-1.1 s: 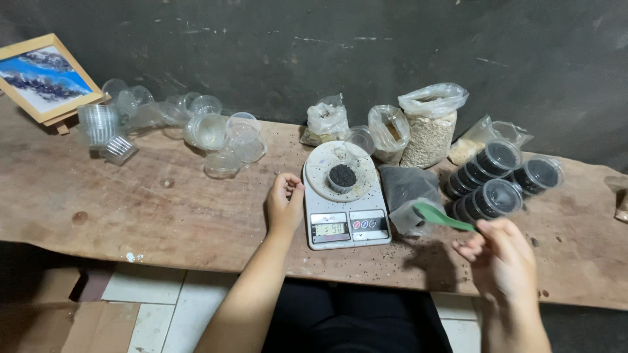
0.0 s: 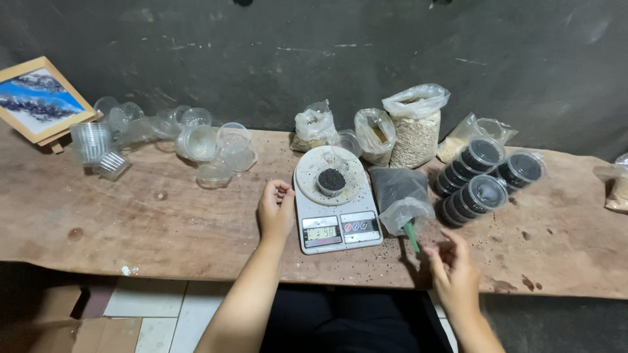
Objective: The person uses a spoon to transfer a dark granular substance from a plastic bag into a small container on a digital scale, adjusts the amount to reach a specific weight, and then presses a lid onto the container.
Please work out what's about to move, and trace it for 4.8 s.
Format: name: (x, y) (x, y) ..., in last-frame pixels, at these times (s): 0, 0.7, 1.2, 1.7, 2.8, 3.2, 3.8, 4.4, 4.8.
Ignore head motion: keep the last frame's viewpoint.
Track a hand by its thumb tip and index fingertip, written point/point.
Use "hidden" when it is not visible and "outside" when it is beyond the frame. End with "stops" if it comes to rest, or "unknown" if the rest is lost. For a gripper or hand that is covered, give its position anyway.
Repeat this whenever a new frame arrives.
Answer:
small clear cup of dark granules: (331, 182) (331, 182) (331, 182) (331, 182) (334, 200) (341, 207) (337, 218) stops
clear round plastic lid: (346, 144) (346, 144) (346, 144) (346, 144) (334, 197) (339, 202) (336, 213) stops
left hand: (290, 192)/(289, 190) (291, 191)/(289, 188) (291, 190)/(290, 190) (293, 193)/(289, 189) (299, 198)/(295, 190) (316, 208)/(306, 191) (327, 221)/(332, 205) (321, 214)/(329, 204) (324, 212)/(331, 204)
right hand: (429, 251)/(441, 229) (394, 281)/(423, 245) (409, 229)/(409, 226) (341, 167)/(349, 152) (328, 214)/(334, 201) (338, 213)/(344, 200) (345, 225)/(346, 202) (344, 223)/(339, 208) (349, 216)/(342, 211)

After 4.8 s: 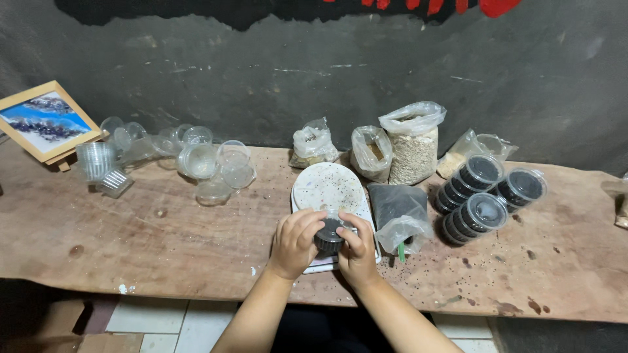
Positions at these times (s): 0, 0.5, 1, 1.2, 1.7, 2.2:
small clear cup of dark granules: (330, 237) (330, 238) (329, 255) (331, 253) (328, 246) (327, 243)
clear round plastic lid: (330, 231) (330, 230) (330, 249) (331, 248) (328, 241) (327, 239)
left hand: (319, 231)/(325, 223) (325, 244)/(335, 231) (320, 265)/(325, 252) (320, 257)/(331, 246) (327, 250)/(336, 244) (320, 253)/(327, 249)
right hand: (345, 234)/(336, 230) (341, 238)/(336, 233) (327, 261)/(339, 242) (337, 251)/(341, 238) (340, 243)/(341, 235) (334, 249)/(338, 240)

